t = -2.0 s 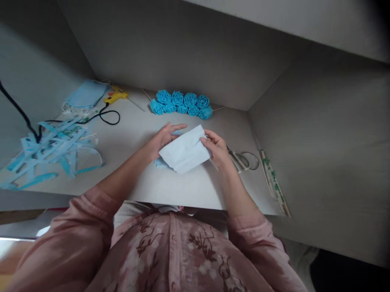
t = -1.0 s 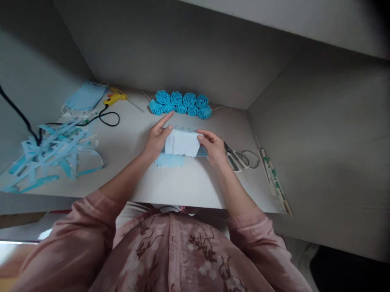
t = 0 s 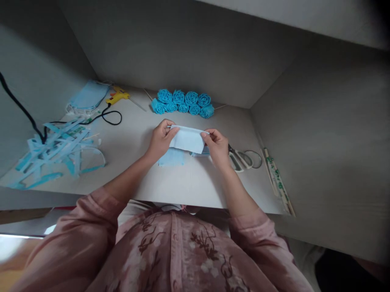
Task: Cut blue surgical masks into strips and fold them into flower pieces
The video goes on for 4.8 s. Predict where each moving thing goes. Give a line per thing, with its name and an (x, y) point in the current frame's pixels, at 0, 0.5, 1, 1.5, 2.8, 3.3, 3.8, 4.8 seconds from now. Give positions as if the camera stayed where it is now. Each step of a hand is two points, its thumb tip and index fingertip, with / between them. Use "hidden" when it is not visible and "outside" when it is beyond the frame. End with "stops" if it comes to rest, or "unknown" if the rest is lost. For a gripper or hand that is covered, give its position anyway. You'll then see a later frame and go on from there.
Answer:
light blue trimmed mask sheet: (188, 139) (187, 139) (187, 158) (191, 143) (196, 142) (197, 142) (198, 143) (201, 139)
left hand: (179, 128)/(174, 129) (180, 129)/(175, 119) (190, 142)/(190, 126) (189, 138)/(189, 136) (187, 141)/(183, 143) (188, 141)/(183, 144) (188, 141)/(185, 143) (188, 138)/(186, 137)
right hand: (202, 133)/(202, 135) (204, 132)/(201, 127) (190, 147)/(187, 143) (193, 138)/(194, 140) (209, 133)/(207, 135) (211, 132)/(208, 135) (212, 131)/(209, 135) (218, 129)/(214, 133)

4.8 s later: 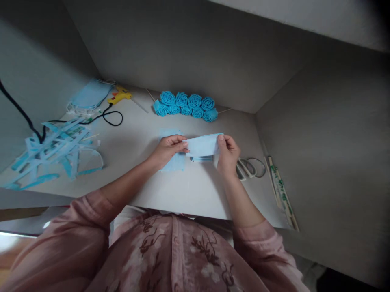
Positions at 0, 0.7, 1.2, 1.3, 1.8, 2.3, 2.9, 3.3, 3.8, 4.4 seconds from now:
light blue trimmed mask sheet: (202, 145) (205, 146) (203, 145) (202, 146) (203, 147) (194, 159) (188, 147) (181, 141) (185, 149) (190, 156)
left hand: (189, 144)/(187, 142) (189, 143)/(184, 145) (190, 144)/(184, 144) (189, 145)/(184, 144) (190, 145)/(185, 146) (191, 145)/(195, 147) (188, 141)/(188, 145) (181, 134)/(179, 137) (184, 139)/(180, 145) (192, 147)/(189, 151)
right hand: (220, 136)/(216, 139) (220, 136)/(216, 140) (221, 136)/(216, 140) (221, 136)/(216, 139) (221, 136)/(217, 140) (206, 145)/(201, 145) (200, 147)/(194, 142) (183, 158)/(192, 164) (187, 155)/(190, 162) (197, 145)/(199, 150)

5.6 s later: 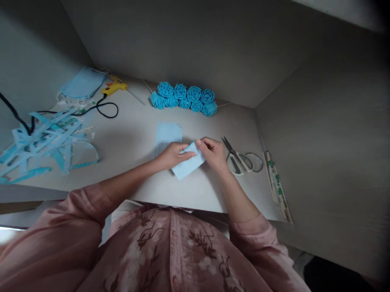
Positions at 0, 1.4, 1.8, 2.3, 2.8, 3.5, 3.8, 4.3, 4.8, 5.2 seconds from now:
light blue trimmed mask sheet: (188, 161) (197, 148) (189, 159) (187, 161) (194, 154) (201, 149) (187, 160) (185, 138) (177, 135) (181, 141)
left hand: (195, 154)/(191, 157) (189, 138)/(186, 144) (195, 148)/(199, 147) (197, 154)/(191, 160) (195, 161)/(190, 164) (191, 149)/(190, 152) (193, 149)/(194, 145) (181, 127)/(180, 132) (174, 119)/(175, 128) (180, 126)/(172, 137)
right hand: (196, 141)/(198, 150) (210, 133)/(210, 145) (197, 141)/(197, 148) (193, 145)/(194, 146) (203, 138)/(203, 141) (213, 133)/(213, 136) (194, 145)/(195, 146) (186, 147)/(187, 144) (174, 154)/(184, 162) (186, 146)/(186, 153)

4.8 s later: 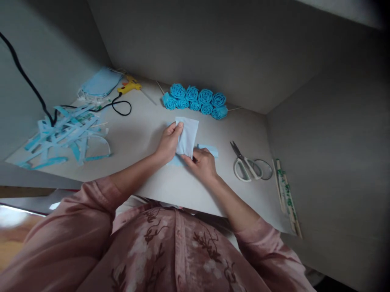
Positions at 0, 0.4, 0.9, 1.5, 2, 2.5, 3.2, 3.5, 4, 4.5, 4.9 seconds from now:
light blue trimmed mask sheet: (186, 136) (190, 142) (195, 151) (207, 145) (209, 142) (210, 143) (207, 146) (208, 148) (207, 151) (206, 149) (195, 160)
left hand: (185, 120)/(185, 129) (190, 127)/(182, 137) (197, 139)/(188, 146) (199, 142)/(192, 148) (197, 140)/(192, 142) (200, 141)/(195, 143) (203, 148)/(197, 150) (204, 151)/(198, 151) (206, 152)/(197, 152) (205, 150)/(197, 151) (202, 146)/(202, 145)
right hand: (182, 155)/(191, 163) (195, 147)/(194, 154) (208, 140)/(204, 139) (226, 134)/(222, 138) (228, 134)/(224, 136) (229, 133)/(225, 137) (221, 136)/(220, 138) (223, 135)/(221, 138) (224, 136)/(222, 137) (222, 135)/(221, 137) (209, 142)/(209, 145)

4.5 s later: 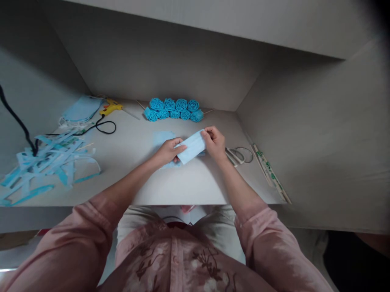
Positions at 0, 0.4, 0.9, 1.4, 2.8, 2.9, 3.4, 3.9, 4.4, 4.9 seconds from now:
light blue trimmed mask sheet: (191, 147) (184, 158) (180, 143) (173, 137) (182, 157) (183, 152) (192, 139) stops
left hand: (190, 147)/(183, 150) (186, 143)/(187, 143) (178, 132)/(176, 136) (169, 126)/(170, 127) (186, 144)/(179, 150) (185, 144)/(179, 150) (181, 139)/(176, 144) (179, 135)/(174, 142) stops
right hand: (202, 131)/(202, 134) (192, 139)/(193, 142) (183, 145)/(182, 146) (177, 152)/(185, 157) (187, 140)/(187, 145) (191, 138)/(190, 142) (209, 128)/(206, 134) (208, 128)/(206, 135) (205, 130)/(203, 137) (204, 131)/(202, 136)

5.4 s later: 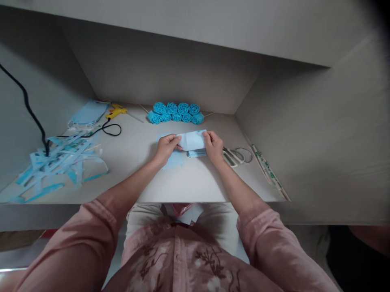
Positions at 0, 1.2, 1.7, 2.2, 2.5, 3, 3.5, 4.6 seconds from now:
light blue trimmed mask sheet: (192, 140) (193, 139) (190, 135) (188, 141) (186, 123) (179, 127) (187, 146) (199, 133)
left hand: (183, 136)/(180, 142) (183, 135)/(181, 141) (177, 129)/(176, 134) (195, 131)/(191, 134) (187, 114)/(185, 117) (178, 116)/(177, 121) (193, 135)/(189, 141) (189, 131)/(184, 132)
right hand: (205, 132)/(203, 138) (207, 130)/(204, 135) (205, 124)/(202, 130) (193, 126)/(192, 122) (191, 125)/(188, 128) (181, 140)/(186, 147) (195, 129)/(194, 136) (213, 122)/(211, 128)

